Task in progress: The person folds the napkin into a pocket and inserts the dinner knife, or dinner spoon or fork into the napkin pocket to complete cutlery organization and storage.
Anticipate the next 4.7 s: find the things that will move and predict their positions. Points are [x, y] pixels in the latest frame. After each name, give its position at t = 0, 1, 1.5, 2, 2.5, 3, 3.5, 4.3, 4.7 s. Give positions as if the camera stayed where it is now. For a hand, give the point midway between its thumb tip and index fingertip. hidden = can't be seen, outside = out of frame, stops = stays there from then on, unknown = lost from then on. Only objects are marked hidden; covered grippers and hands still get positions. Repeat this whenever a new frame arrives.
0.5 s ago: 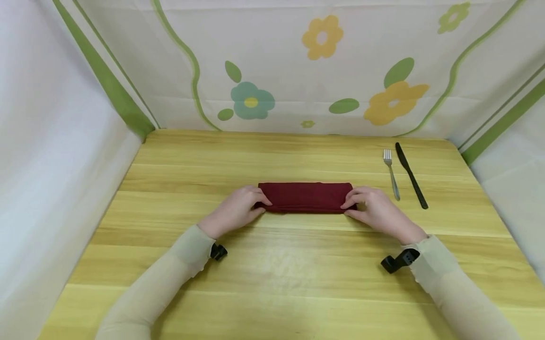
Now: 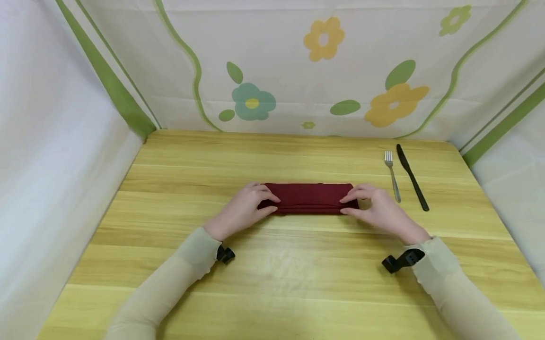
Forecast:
dark red cloth napkin: [307, 198] [308, 200] [306, 200] [306, 200] [306, 198] [307, 194] [307, 207] stops
left hand: [278, 208] [281, 212] [263, 214] [263, 213] [264, 203] [262, 183] [267, 191] [271, 198] [270, 198]
right hand: [345, 210] [350, 217] [354, 211] [353, 213] [353, 208] [358, 187] [349, 187] [346, 192] [352, 191]

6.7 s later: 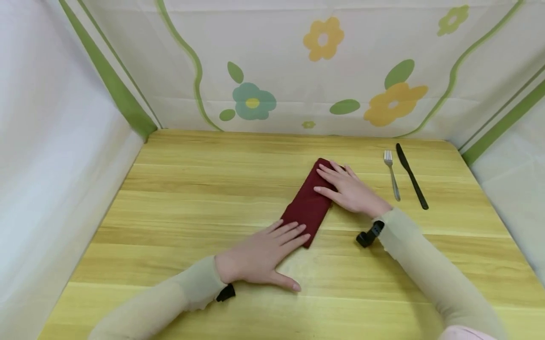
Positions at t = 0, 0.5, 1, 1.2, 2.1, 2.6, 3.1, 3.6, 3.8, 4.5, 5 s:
left hand: [305, 261] [315, 255] [306, 237] unknown
right hand: [318, 180] [314, 178] [321, 182] [315, 177] [340, 168] [391, 158] [405, 163] [397, 171] [394, 174] [394, 171] [391, 159]

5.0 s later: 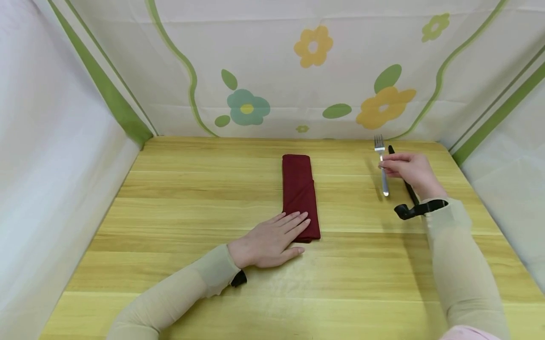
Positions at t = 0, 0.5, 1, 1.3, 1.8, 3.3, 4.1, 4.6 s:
silver fork: [382, 166] [366, 159] [342, 155] [328, 155] [304, 165] [288, 181] stops
right hand: [383, 161] [367, 152] [343, 151] [328, 153] [305, 163] [289, 179] [291, 187] [289, 182]

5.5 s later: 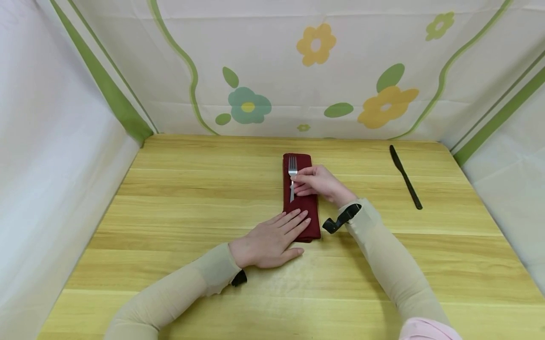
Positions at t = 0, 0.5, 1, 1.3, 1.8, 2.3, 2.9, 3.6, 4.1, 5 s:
right hand: [293, 179] [292, 181] [293, 171] [294, 175] [293, 177] [293, 173] [294, 175] [326, 153] [356, 153] [414, 172]

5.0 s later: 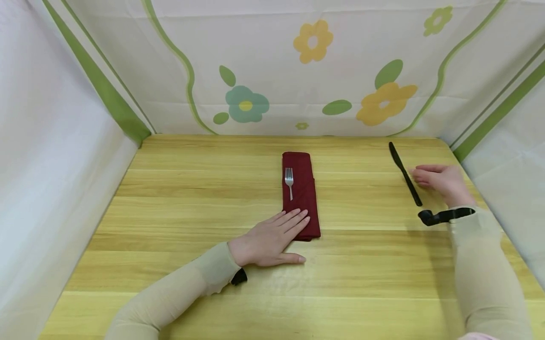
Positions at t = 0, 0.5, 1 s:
right hand: [413, 169] [406, 178] [402, 180]

